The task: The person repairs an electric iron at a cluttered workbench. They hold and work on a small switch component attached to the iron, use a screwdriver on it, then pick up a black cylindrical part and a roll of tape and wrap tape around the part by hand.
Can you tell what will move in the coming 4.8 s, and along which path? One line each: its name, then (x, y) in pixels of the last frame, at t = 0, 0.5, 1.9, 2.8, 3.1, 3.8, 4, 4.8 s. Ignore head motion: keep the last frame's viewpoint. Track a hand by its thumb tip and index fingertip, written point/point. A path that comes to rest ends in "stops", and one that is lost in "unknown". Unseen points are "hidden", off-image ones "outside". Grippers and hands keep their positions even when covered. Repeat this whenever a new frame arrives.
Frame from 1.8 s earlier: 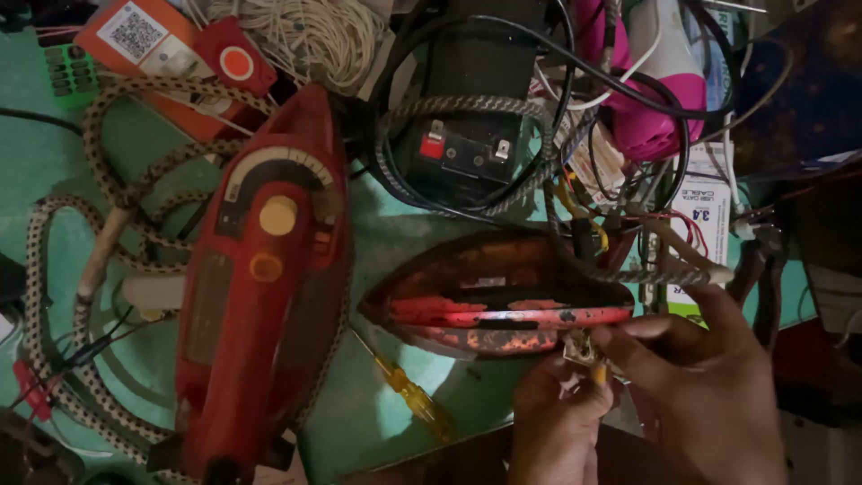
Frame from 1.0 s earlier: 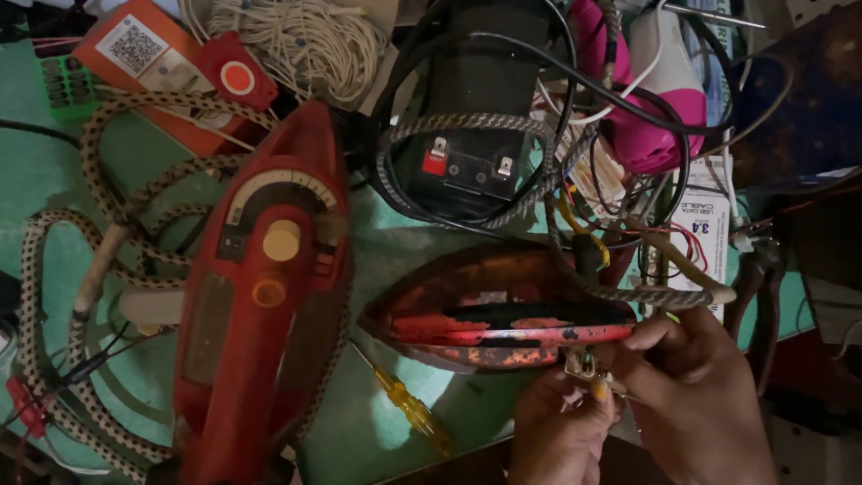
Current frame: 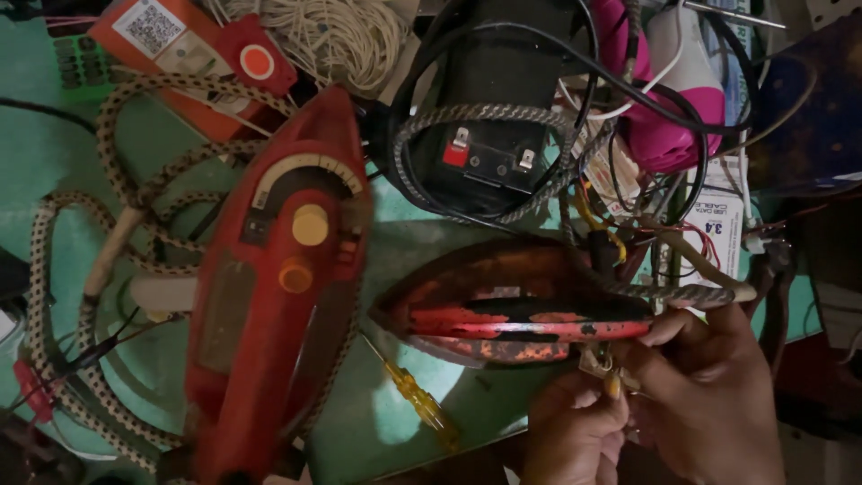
small beige switch component: (603, 365) (607, 367) (590, 361) (614, 362) (617, 362) (655, 366) (678, 380) (665, 380)
left hand: (623, 388)/(622, 372) (619, 383)/(622, 388) (604, 375)/(607, 380) (599, 373)/(611, 369) (599, 368)/(611, 361) (630, 401)/(632, 349) (659, 414)/(675, 353) (612, 401)/(633, 343)
right hand: (631, 349)/(664, 300) (638, 350)/(671, 301) (619, 347)/(653, 324) (655, 364)/(676, 318) (620, 397)/(631, 350) (632, 388)/(643, 341) (640, 393)/(655, 348) (647, 397)/(660, 357)

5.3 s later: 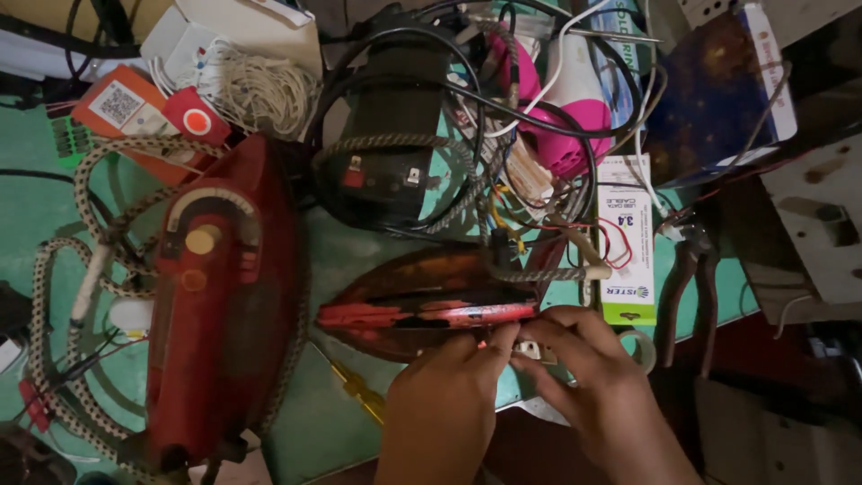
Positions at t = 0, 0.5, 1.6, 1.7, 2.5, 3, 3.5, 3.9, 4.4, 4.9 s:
left hand: (486, 368)/(509, 322) (484, 369)/(514, 322) (505, 367)/(509, 324) (506, 363)/(508, 326) (421, 313)/(500, 347) (429, 316)/(513, 339) (471, 362)/(505, 365) (490, 388)/(506, 367) (511, 415)/(514, 401) (483, 354)/(482, 342)
right hand: (528, 367)/(527, 332) (527, 366)/(536, 328) (535, 368)/(558, 303) (533, 364)/(588, 281) (543, 379)/(620, 271) (498, 416)/(494, 377) (489, 423)/(492, 400) (498, 424)/(501, 390) (525, 417)/(529, 397) (561, 374)/(585, 312)

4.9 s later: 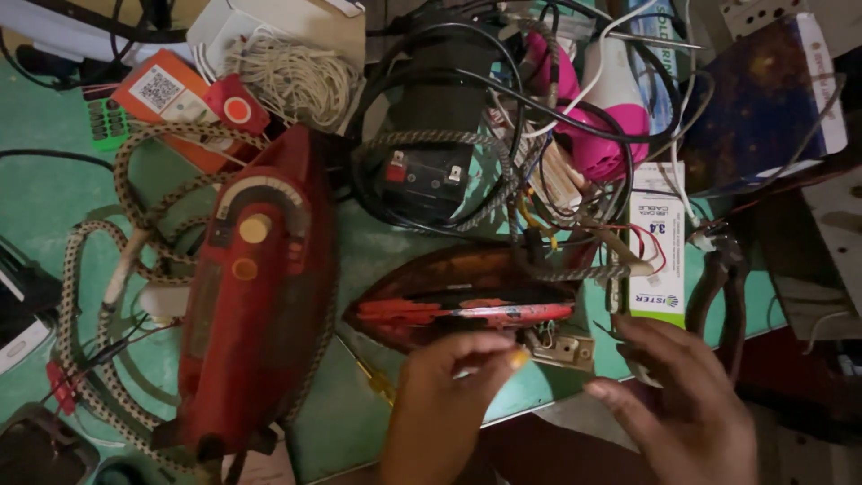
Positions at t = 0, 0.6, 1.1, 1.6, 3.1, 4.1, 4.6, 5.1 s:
small beige switch component: (560, 349) (570, 345) (567, 340) (568, 343) (569, 335) stops
left hand: (516, 361)/(513, 348) (535, 356)/(534, 337) (527, 358)/(541, 339) (527, 356)/(541, 344) (541, 353)/(542, 331) (537, 348)/(535, 330) (550, 358)/(551, 332) (536, 354)/(536, 330)
right hand: (594, 385)/(622, 323) (557, 368)/(574, 322) (556, 364)/(576, 322) (558, 363)/(578, 320) (559, 362)/(587, 318) (561, 361)/(589, 317) stops

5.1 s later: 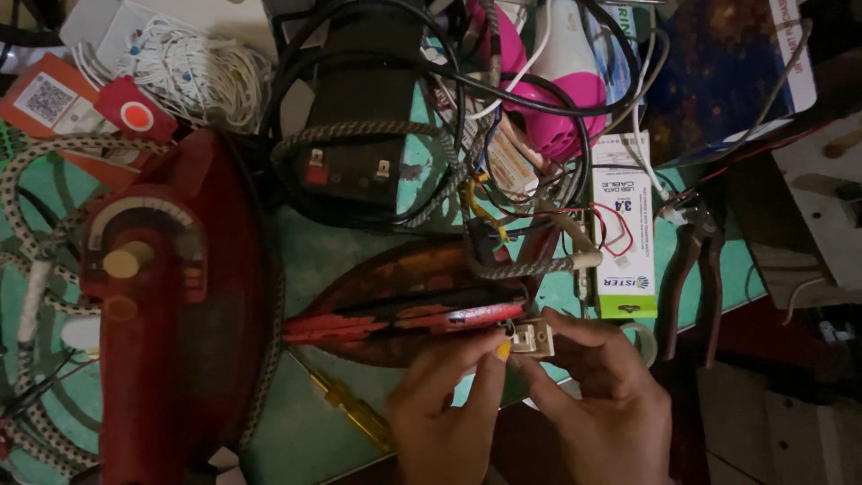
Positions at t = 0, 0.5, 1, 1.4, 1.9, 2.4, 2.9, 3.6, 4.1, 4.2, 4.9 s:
left hand: (495, 358)/(493, 334) (496, 354)/(482, 336) (498, 362)/(491, 338) (494, 368)/(488, 346) (495, 358)/(486, 337) (495, 369)/(488, 353) (494, 361)/(481, 350) (490, 364)/(458, 350) (490, 360)/(447, 350) (489, 359)/(441, 347) (495, 363)/(444, 357)
right hand: (527, 365)/(548, 316) (525, 366)/(548, 324) (527, 364)/(548, 326) (528, 369)/(547, 331) (526, 367)/(546, 327) (528, 368)/(549, 335) stops

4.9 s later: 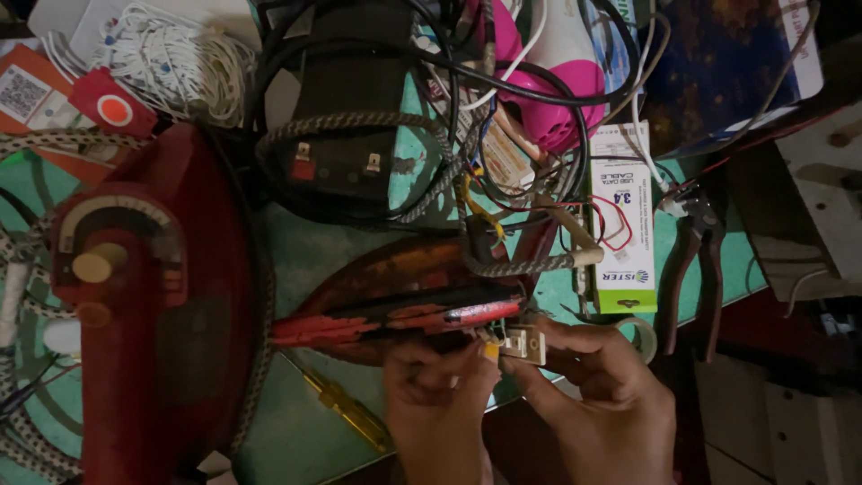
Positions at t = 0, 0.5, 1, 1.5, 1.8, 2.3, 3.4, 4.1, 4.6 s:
left hand: (488, 359)/(436, 352) (475, 357)/(440, 336) (486, 356)/(466, 341) (491, 355)/(466, 342) (490, 355)/(467, 341) (486, 358)/(463, 344) (490, 361)/(474, 337) stops

